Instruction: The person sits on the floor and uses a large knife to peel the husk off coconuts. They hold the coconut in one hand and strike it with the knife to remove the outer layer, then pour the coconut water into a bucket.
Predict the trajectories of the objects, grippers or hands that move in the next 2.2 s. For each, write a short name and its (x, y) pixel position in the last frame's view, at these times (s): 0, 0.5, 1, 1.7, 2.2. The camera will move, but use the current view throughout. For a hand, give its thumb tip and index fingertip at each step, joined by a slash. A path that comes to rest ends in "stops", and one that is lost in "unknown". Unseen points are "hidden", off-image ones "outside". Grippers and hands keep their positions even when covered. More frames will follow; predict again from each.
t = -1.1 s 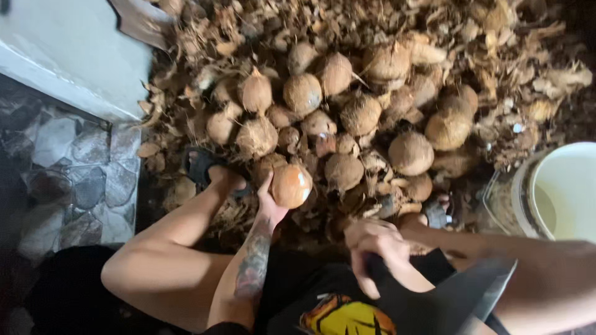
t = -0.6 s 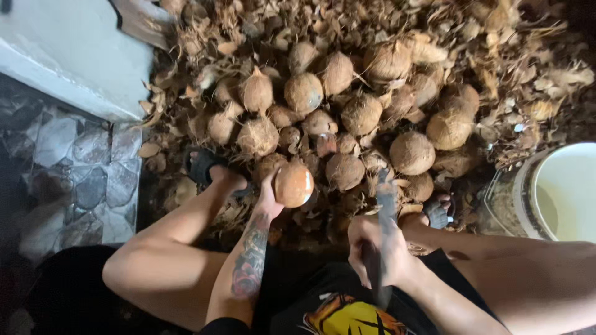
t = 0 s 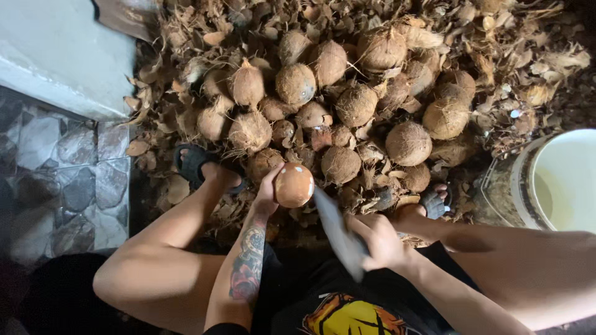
shelled brown coconut with white patches: (293, 185) (297, 187) (295, 180) (302, 191) (306, 178)
large curved knife: (342, 237) (321, 214) (323, 203) (325, 211) (331, 207)
left hand: (285, 166)/(291, 168) (293, 165)/(295, 167) (286, 165)/(291, 168) (301, 171)/(304, 177) (288, 162)/(299, 168)
right hand: (355, 263)/(354, 245) (347, 246)/(351, 232) (347, 250)/(352, 244) (354, 251)/(356, 240) (355, 238)/(351, 222)

